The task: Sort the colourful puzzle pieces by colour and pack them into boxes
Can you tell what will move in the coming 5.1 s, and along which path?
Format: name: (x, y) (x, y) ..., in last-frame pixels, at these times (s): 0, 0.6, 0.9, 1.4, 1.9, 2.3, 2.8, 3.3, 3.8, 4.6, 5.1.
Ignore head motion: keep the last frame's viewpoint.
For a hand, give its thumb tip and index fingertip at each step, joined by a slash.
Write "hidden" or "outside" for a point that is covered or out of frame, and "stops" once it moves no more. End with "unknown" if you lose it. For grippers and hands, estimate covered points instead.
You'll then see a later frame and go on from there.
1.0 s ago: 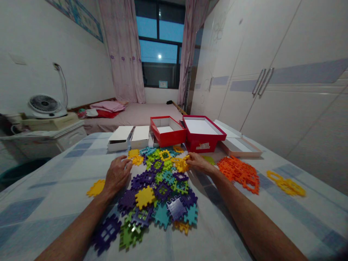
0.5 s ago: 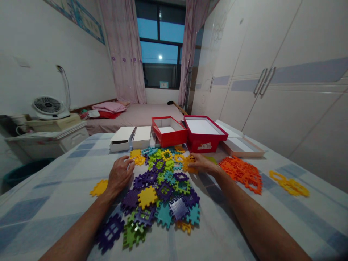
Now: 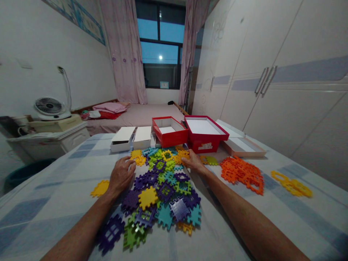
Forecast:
bunch of yellow puzzle pieces: (182, 156) (237, 153) (287, 165) (266, 169) (266, 169) (266, 169) (266, 169) hidden hidden hidden hidden
yellow puzzle piece: (180, 149) (180, 149) (180, 149) (180, 149) (180, 149) (177, 147) (200, 153) (266, 166) hidden hidden hidden
yellow frame puzzle piece: (167, 154) (167, 154) (167, 154) (167, 154) (167, 154) (167, 154) (167, 154) (167, 154) (167, 154) (133, 154) hidden
small stack of yellow puzzle pieces: (138, 157) (138, 157) (138, 157) (138, 157) (138, 157) (138, 157) (138, 157) (138, 157) (138, 157) (134, 161) (130, 159)
left hand: (134, 163)/(135, 163) (135, 165)/(134, 165) (135, 165)/(134, 165) (134, 164)/(135, 164) (135, 164)/(136, 164) (135, 164)/(136, 164) (135, 164)/(135, 164) (134, 164)/(135, 163) (140, 166)/(144, 163) (117, 161)/(121, 153) (118, 162)/(121, 154)
right hand: (182, 159)/(184, 154) (238, 155)/(239, 151) (284, 162)/(286, 163) (213, 157)/(210, 152) (191, 158)/(192, 154) (176, 149)/(179, 148) (198, 151)/(197, 155) (264, 161)/(269, 162) (170, 159)/(164, 153) (133, 157)/(132, 154) (132, 166)/(130, 158)

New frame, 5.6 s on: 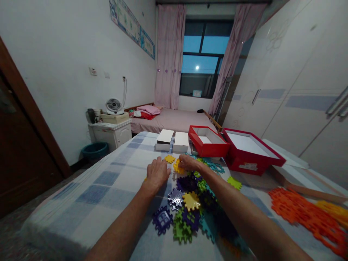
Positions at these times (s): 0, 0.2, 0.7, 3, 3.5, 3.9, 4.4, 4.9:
small stack of yellow puzzle pieces: (178, 167) (178, 170) (168, 159) outside hidden hidden hidden hidden
flat yellow puzzle piece: (153, 174) (154, 173) (157, 170) (161, 160) (237, 199) outside hidden hidden
left hand: (169, 167)/(166, 165) (159, 175)/(157, 171) (158, 167)/(156, 163) (164, 163)/(161, 158) (236, 207)/(247, 188) (213, 178)/(210, 167) (174, 162)/(173, 162) (187, 170)/(188, 167)
right hand: (180, 165)/(180, 164) (178, 170)/(177, 165) (170, 160)/(171, 152) unknown

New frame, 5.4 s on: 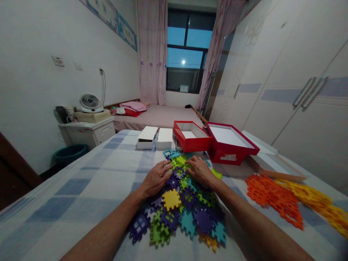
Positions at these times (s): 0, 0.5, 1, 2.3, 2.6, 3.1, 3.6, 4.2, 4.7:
few lime green puzzle pieces: (179, 162) (178, 163) (177, 163) (338, 240) (334, 232) stops
bunch of lime green puzzle pieces: hidden hidden hidden (193, 175) (193, 175) (187, 172) (187, 171) (189, 166) (237, 167)
bunch of purple puzzle pieces: hidden hidden (160, 167) hidden hidden (156, 177) stops
left hand: (172, 172)/(175, 167) (181, 182)/(183, 176) (162, 167)/(160, 171) (175, 176)/(176, 172) (177, 175)/(177, 170) (177, 176)/(178, 165) (180, 174)/(186, 162) (185, 172)/(191, 166) (173, 166)/(177, 164)
right hand: (187, 168)/(185, 165) (177, 165)/(179, 156) (178, 165)/(177, 163) (328, 240)/(325, 225) (244, 197)/(238, 189) (188, 179)/(197, 163) (185, 178)/(189, 160) (188, 173)/(186, 159) (232, 172)/(230, 160)

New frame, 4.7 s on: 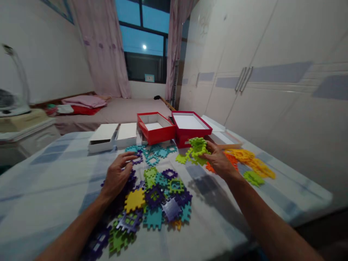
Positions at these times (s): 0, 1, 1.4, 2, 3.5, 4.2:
solid yellow square puzzle piece: (135, 200) (135, 200) (135, 200) (144, 198) (146, 179) (149, 174)
dark yellow puzzle piece: (176, 225) (176, 225) (176, 225) (176, 225) (169, 204) (157, 169)
bunch of lime green puzzle pieces: (197, 150) (264, 191) (263, 195) stops
left hand: (140, 162)/(145, 159) (138, 162)/(141, 159) (140, 164)/(144, 164) (144, 208)/(147, 189) (151, 168)/(147, 170) (151, 165)/(147, 164)
right hand: (195, 156)/(194, 145) (274, 193)/(265, 177) (257, 178)/(253, 167) (163, 190)/(160, 173) (173, 206)/(169, 203) (158, 167)/(156, 170)

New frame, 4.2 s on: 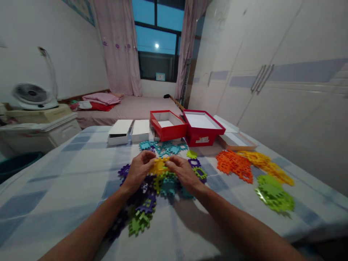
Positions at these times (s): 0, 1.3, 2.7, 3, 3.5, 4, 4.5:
lime green puzzle piece: hidden (168, 168) (147, 159) (146, 159) (146, 158) (140, 154) (141, 153)
small stack of lime green puzzle pieces: hidden hidden (161, 162) (159, 165) (157, 169) (156, 158) (162, 160)
left hand: (160, 159)/(155, 158) (165, 177)/(170, 169) (148, 158)/(148, 151) (146, 157)/(147, 150) (145, 157)/(146, 149) (139, 153)/(138, 146) (140, 152)/(139, 146)

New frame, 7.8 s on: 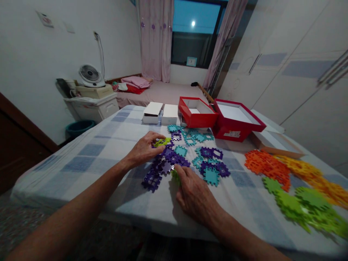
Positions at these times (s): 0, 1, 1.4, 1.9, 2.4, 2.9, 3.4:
lime green window puzzle piece: (162, 142) (170, 165) (169, 159) (239, 186) (270, 199) hidden hidden
lime green frame puzzle piece: (176, 176) (195, 171) (177, 178) (271, 191) hidden hidden hidden
green square puzzle piece: (168, 195) (168, 195) (177, 181) (271, 194) hidden hidden hidden
purple frame puzzle piece: (211, 153) (211, 153) (211, 153) (211, 153) (211, 153) (207, 151) (224, 146)
bunch of purple puzzle pieces: hidden (162, 146) (162, 146) (162, 146) (162, 146) (165, 145) (176, 147)
left hand: (165, 147)/(167, 140) (172, 171)/(176, 162) (172, 166)/(171, 155) (242, 198)/(246, 185) (256, 204)/(254, 185) (168, 144)/(163, 139) (179, 147)/(181, 142)
right hand: (184, 189)/(175, 167) (197, 177)/(191, 170) (175, 187)/(175, 177) (267, 199)/(263, 185) (282, 196)/(278, 178) (205, 152)/(210, 146) (223, 146)/(219, 140)

